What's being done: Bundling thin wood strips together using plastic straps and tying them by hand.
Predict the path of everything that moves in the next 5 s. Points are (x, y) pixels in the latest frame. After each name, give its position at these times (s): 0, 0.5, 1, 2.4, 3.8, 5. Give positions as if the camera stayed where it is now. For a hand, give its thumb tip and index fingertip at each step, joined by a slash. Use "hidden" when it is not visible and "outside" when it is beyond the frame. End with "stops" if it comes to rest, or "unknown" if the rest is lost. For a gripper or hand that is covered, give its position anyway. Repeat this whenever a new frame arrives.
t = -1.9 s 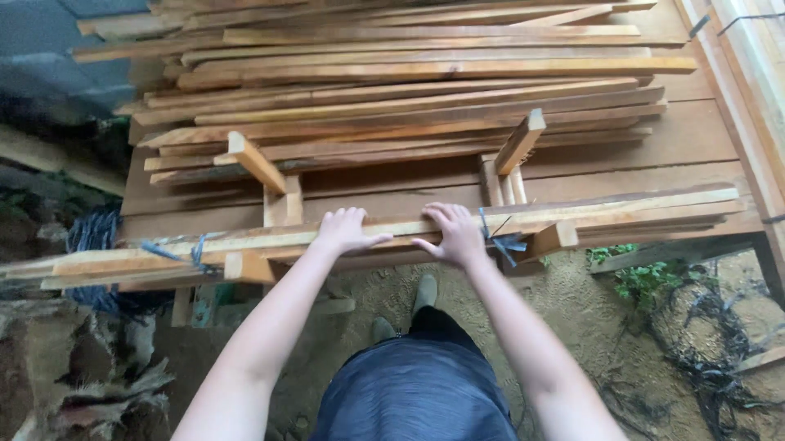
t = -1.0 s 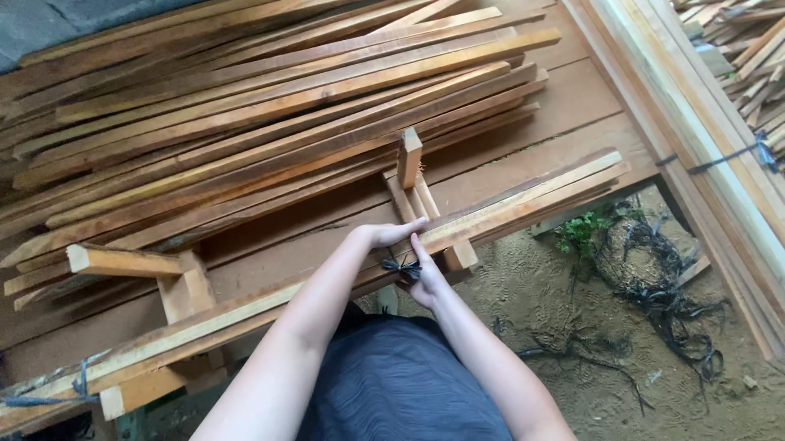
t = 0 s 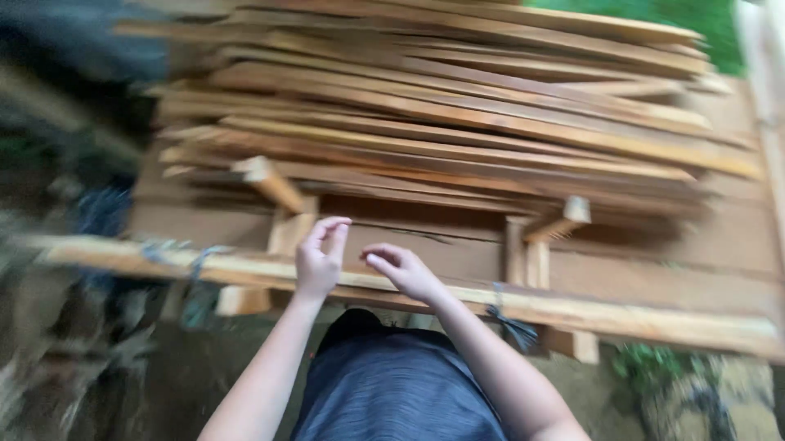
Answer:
strapped bundle of thin wood strips: (383, 288) (371, 272) (371, 274) (389, 284) (393, 274) (375, 277)
left hand: (345, 230)/(351, 224) (154, 235)/(193, 252) (190, 237)/(218, 242) (399, 298)/(397, 258) (402, 309)/(397, 263) (377, 310)/(383, 252)
right hand: (368, 263)/(362, 255) (220, 247)/(242, 242) (222, 247)/(245, 251) (399, 262)/(416, 279) (398, 250)/(429, 257) (412, 280)/(424, 260)

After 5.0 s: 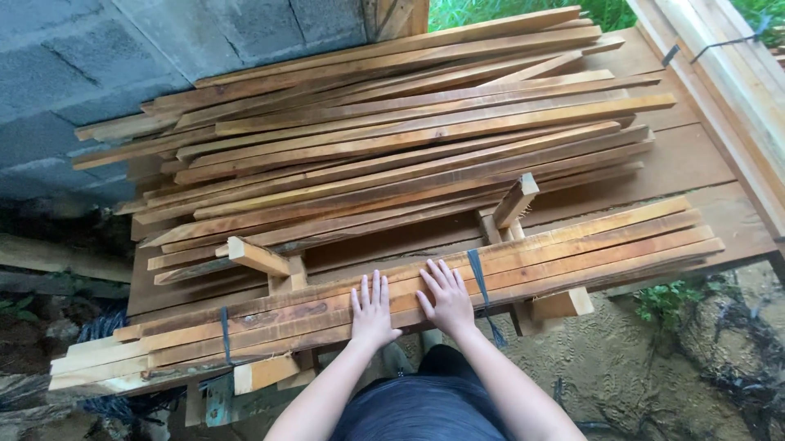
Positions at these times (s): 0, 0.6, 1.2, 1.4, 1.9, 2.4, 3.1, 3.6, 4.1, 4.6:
strapped bundle of thin wood strips: (383, 303) (390, 300) (401, 292) (403, 290) (399, 299) (401, 298) (404, 301) (392, 294) (373, 298) (353, 307)
left hand: (396, 333)/(382, 278) (423, 312)/(391, 274) (511, 248)/(488, 248) (517, 245)/(490, 253) (504, 255)/(484, 250) (436, 269)/(428, 253) (398, 294)/(370, 279) (366, 272)/(353, 264) (175, 358)/(173, 385) (194, 342)/(217, 359)
right hand: (416, 292)/(420, 271) (458, 275)/(449, 271) (534, 262)/(515, 288) (531, 256)/(516, 284) (524, 262)/(517, 290) (453, 281)/(453, 274) (398, 278)/(425, 276) (377, 273)/(383, 263) (228, 313)/(242, 306) (208, 325)/(241, 322)

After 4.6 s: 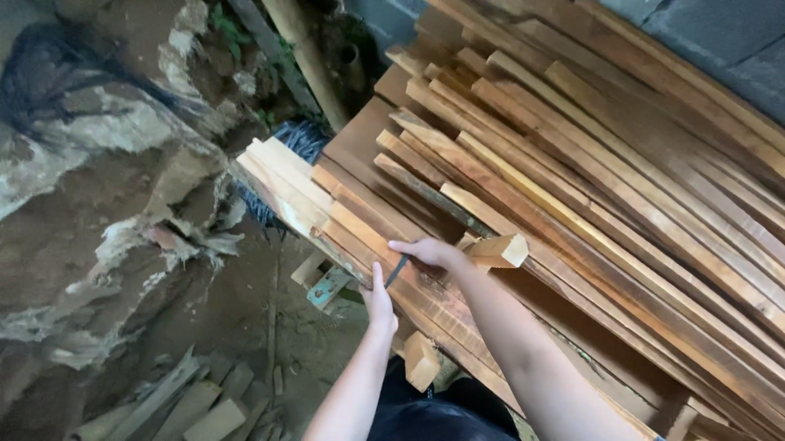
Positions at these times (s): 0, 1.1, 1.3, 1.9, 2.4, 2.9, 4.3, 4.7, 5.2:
strapped bundle of thin wood strips: (521, 374) (538, 395) (537, 398) (558, 409) (551, 425) (553, 430) (556, 439) outside outside
left hand: (379, 261)/(369, 277) (419, 388)/(413, 398) outside (614, 420)/(564, 380) outside/(566, 408) outside/(565, 413) outside outside (550, 398)/(510, 383)
right hand: (392, 248)/(409, 266) (601, 396)/(608, 389) (617, 433)/(632, 424) outside outside outside outside outside outside

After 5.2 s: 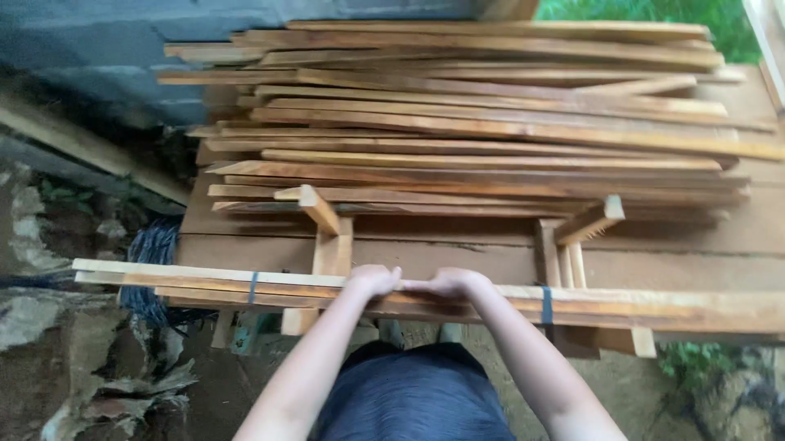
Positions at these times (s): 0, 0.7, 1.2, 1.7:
strapped bundle of thin wood strips: (429, 300) (414, 278) (411, 284) (399, 278)
left hand: (402, 270)/(384, 284) (201, 261)/(179, 269) (213, 276)/(249, 273) (232, 258)/(214, 255)
right hand: (399, 290)/(432, 298) (263, 255)/(277, 259) (273, 258)/(286, 271) (316, 251)/(324, 252)

